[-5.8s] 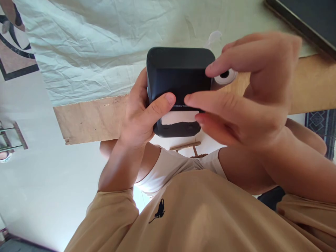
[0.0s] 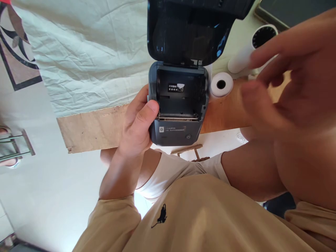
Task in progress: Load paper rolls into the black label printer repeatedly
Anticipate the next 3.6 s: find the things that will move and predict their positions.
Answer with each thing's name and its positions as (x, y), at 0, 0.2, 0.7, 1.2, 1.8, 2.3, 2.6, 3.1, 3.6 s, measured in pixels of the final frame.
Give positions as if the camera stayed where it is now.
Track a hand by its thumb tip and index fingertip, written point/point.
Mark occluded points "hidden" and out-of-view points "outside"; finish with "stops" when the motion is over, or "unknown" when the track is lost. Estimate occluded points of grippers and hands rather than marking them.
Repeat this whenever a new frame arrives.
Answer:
black label printer: (180, 83) (179, 82) (179, 82) (179, 82) (179, 83) (179, 77) (174, 81) (177, 85) (182, 102)
white paper roll with narrow core: (220, 85) (220, 85) (222, 94) (219, 89) (220, 92) (194, 90) (183, 97) (178, 110) (181, 129)
left hand: (158, 102)/(174, 92) (159, 100)/(173, 89) (159, 100)/(172, 92) (156, 101)/(174, 92) (157, 100)/(174, 90) (160, 106)/(172, 90) (143, 111)/(169, 91) (156, 121)/(161, 75) (166, 106)/(166, 72)
right hand: (237, 87)/(235, 65) (209, 103)/(208, 75) (210, 103)/(208, 86) (212, 108)/(206, 80) (211, 104)/(200, 76) (199, 97)/(186, 78) (198, 107)/(192, 104) unknown

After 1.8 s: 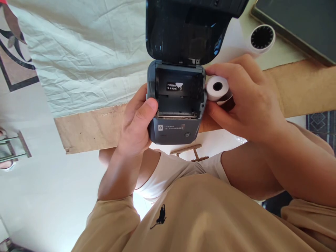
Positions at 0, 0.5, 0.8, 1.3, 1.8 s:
black label printer: (177, 81) (177, 76) (173, 79) (176, 84) (181, 101)
white paper roll with narrow core: (218, 90) (193, 89) (181, 96) (176, 108) (180, 127)
left hand: (156, 98)/(173, 89) (159, 104)/(171, 88) (142, 109)/(167, 89) (155, 120)/(160, 74) (165, 105)/(164, 71)
right hand: (209, 103)/(199, 75) (197, 96)/(185, 77) (197, 105)/(191, 102) unknown

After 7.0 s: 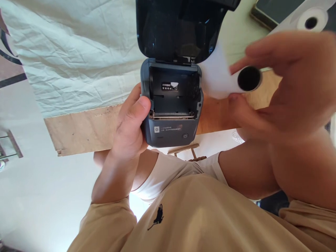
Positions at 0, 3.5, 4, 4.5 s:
black label printer: (172, 81) (173, 102) (170, 103) (170, 102)
left hand: (119, 92)/(163, 86) (171, 102)/(157, 51) (142, 86)/(160, 69) (140, 114)/(161, 89)

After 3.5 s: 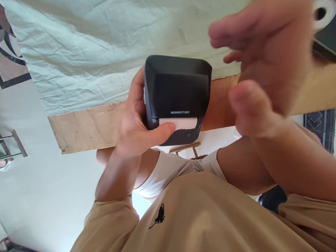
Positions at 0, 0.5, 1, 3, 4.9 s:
black label printer: (176, 98) (174, 98) (173, 98) hidden (174, 80)
thin paper roll with wide black core: (180, 124) (174, 126) (173, 127) hidden (221, 81)
left hand: (175, 97)/(160, 46) (147, 79)/(164, 64) (144, 109)/(163, 85) unknown

